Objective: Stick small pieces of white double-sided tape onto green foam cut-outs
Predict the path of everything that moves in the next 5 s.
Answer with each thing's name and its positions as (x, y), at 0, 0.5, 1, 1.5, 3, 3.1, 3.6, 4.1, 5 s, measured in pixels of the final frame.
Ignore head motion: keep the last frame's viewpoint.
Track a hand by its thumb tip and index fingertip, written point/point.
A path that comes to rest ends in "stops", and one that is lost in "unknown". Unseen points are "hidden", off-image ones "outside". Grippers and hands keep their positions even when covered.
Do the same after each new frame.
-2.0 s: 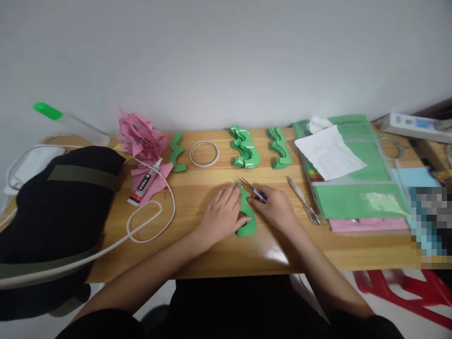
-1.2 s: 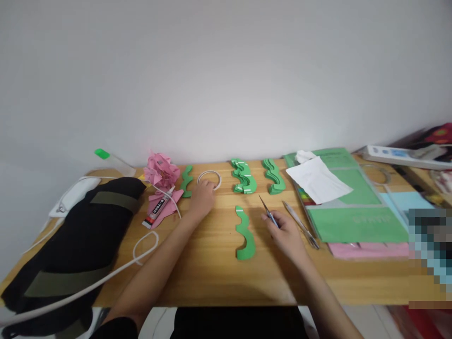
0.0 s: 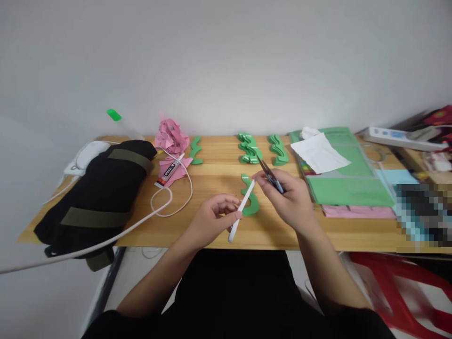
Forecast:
roll of white double-sided tape: (239, 217) (235, 206) (239, 203) (236, 207) (245, 210) (245, 211) (245, 209) (242, 209) (237, 217)
blue-handled thread snips: (272, 177) (270, 188) (261, 187) (259, 185) (269, 197) (269, 198) (269, 198) (269, 197) (272, 202)
right hand: (257, 180)/(251, 180) (276, 181)/(276, 206) (262, 180)/(268, 208) (260, 179)/(274, 205) (269, 192)/(282, 217) (269, 192)/(283, 218) (267, 193)/(289, 217) (267, 192)/(284, 216) (272, 193)/(282, 222)

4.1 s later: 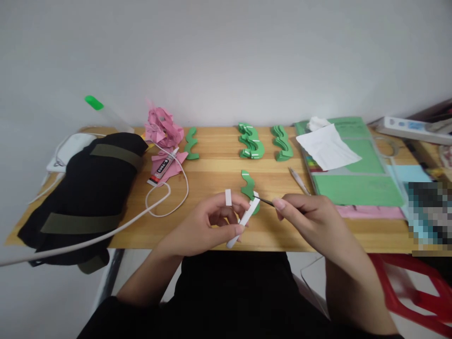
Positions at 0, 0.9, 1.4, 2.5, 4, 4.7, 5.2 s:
roll of white double-sided tape: (242, 223) (236, 235) (240, 233) (233, 254) (243, 199) (245, 205) (255, 213)
blue-handled thread snips: (273, 204) (277, 212) (276, 215) (297, 203) (288, 220) (292, 229) (324, 226)
small piece of white tape: (228, 198) (226, 198) (229, 202) (229, 214) (222, 178) (232, 180) (245, 186)
left hand: (248, 231)/(248, 217) (244, 240)/(245, 223) (246, 239)/(247, 223) (234, 268)/(241, 246) (265, 215)/(245, 182) (266, 225)/(253, 189) (273, 241)/(266, 200)
right hand: (271, 201)/(289, 225) (278, 205)/(287, 232) (273, 205)/(296, 235) (294, 207)/(312, 229) (277, 229)/(290, 216) (283, 240)/(305, 227) unknown

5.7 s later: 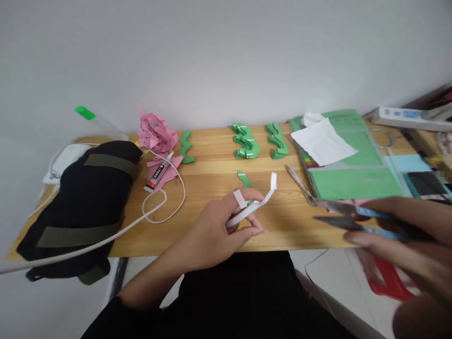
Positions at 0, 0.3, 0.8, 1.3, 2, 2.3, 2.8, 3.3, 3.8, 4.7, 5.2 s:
roll of white double-sided tape: (244, 214) (244, 208) (246, 198) (252, 214) (250, 251) (248, 250) (245, 243) (246, 208) (232, 188) (234, 186) (233, 183)
blue-handled thread snips: (357, 219) (316, 173) (339, 192) (315, 191) (286, 197) (284, 197) (286, 191) (287, 214) (287, 227) (291, 190) (343, 157)
small piece of white tape: (239, 198) (250, 207) (241, 207) (232, 206) (233, 189) (233, 190) (231, 189) (212, 171) (213, 172) (216, 169) (217, 169)
small piece of white tape: hidden hidden hidden hidden hidden hidden (261, 182) (262, 199) (262, 209) (266, 199) (312, 168)
left hand: (258, 230)/(261, 202) (257, 220)/(269, 202) (243, 205)/(263, 196) (245, 208)/(259, 195) (257, 216)/(258, 203) (256, 216)/(258, 206) (252, 213)/(254, 201) (243, 196)/(236, 166) (253, 199)/(235, 166) (259, 196)/(236, 166) (256, 190)/(233, 164)
right hand: (350, 238)/(340, 219) (307, 169)/(284, 179) (295, 205)/(291, 206) (331, 187)/(289, 197) (290, 189)/(293, 222) (286, 192)/(297, 223) (290, 183)/(289, 212) (287, 215)/(280, 213) (286, 233)/(288, 222) (268, 197)/(269, 196) (314, 161)/(315, 168)

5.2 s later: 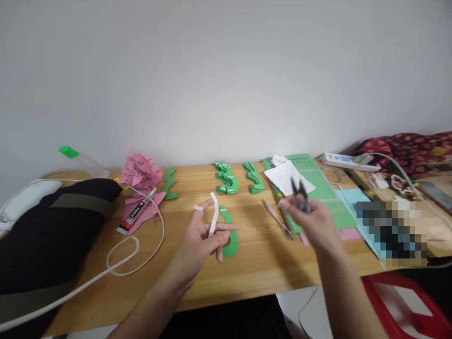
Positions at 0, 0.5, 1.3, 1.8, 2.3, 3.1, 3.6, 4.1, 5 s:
roll of white double-sided tape: (213, 221) (211, 220) (218, 247) (221, 261) (222, 267) (219, 269) (219, 276) (216, 270) (223, 255)
blue-handled thread snips: (301, 196) (295, 176) (260, 199) (258, 202) (263, 212) (265, 225) (257, 233) (270, 227) (252, 242)
small piece of white tape: (198, 208) (196, 205) (208, 214) (218, 225) (218, 223) (212, 223) (216, 227) (212, 224) (208, 224)
left hand: (234, 228)/(214, 201) (230, 224)/(214, 201) (226, 232)/(233, 213) (240, 253)/(243, 224) (242, 253)/(236, 215) (236, 256)/(242, 212) (238, 264)/(241, 214) (233, 260)/(237, 210) (237, 257)/(233, 204)
right hand: (281, 199)/(283, 204) (289, 182)/(289, 181) (254, 207)/(252, 213) (236, 217)/(241, 219) (242, 219)/(241, 219) (269, 220)/(270, 244) (259, 227)/(272, 255) (269, 220)/(278, 249) (254, 237)/(271, 266)

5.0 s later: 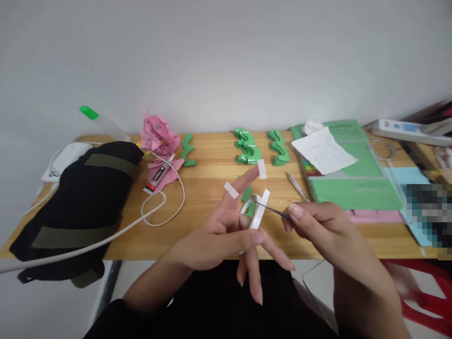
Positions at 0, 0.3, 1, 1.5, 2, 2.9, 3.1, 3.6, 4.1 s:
roll of white double-sided tape: (250, 222) (249, 217) (215, 150) (211, 150) stops
blue-handled thread snips: (279, 213) (276, 208) (277, 181) (267, 203) (269, 214) (269, 203) (268, 201) (266, 196) (265, 194)
small piece of white tape: (231, 190) (229, 187) (225, 169) (222, 159) (224, 166) (216, 165) stops
small piece of white tape: (262, 169) (256, 166) (225, 131) (240, 156) (242, 165) (235, 155) stops
small piece of white tape: hidden (257, 195) (263, 166) (251, 187) (252, 200) (255, 179) stops
left hand: (265, 226)/(259, 171) (260, 217)/(241, 167) (223, 153)/(225, 133) (250, 181)/(239, 160) (254, 202)/(242, 166) (256, 180)/(233, 155) (258, 181)/(234, 157) (258, 177)/(233, 155) (255, 177)/(233, 155)
right hand: (285, 208)/(298, 239) (282, 202)/(298, 233) (282, 180)/(281, 194) (267, 206)/(278, 207) (267, 220)/(280, 218) (278, 197)/(262, 218) (277, 199)/(262, 218) (275, 194)/(261, 215) (273, 192)/(260, 213)

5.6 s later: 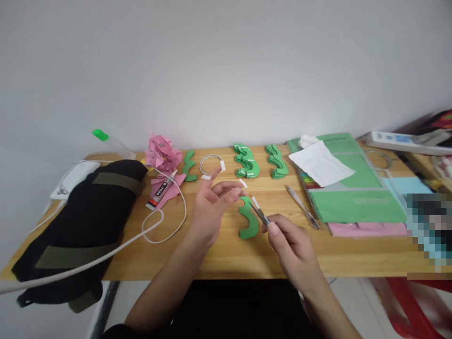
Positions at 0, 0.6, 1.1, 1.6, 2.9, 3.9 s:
blue-handled thread snips: (263, 217) (259, 246) (271, 226) (281, 217) (258, 209) (265, 216)
small piece of white tape: (206, 177) (224, 197) (213, 210) (219, 214) (234, 222) (239, 225)
small piece of white tape: (222, 166) (244, 185) (226, 199) (226, 195) hidden hidden
small piece of white tape: (256, 202) (251, 237) (248, 226) (262, 221) hidden hidden
left hand: (241, 188)/(223, 163) (250, 237)/(246, 186) (241, 225)/(227, 199) (242, 226)/(227, 194) (244, 233)/(240, 198) (240, 233)/(244, 204)
right hand: (266, 224)/(263, 237) (264, 249)/(274, 271) (259, 231)/(257, 230) (266, 220)/(266, 227) (252, 213)/(253, 221) (260, 222)/(253, 215)

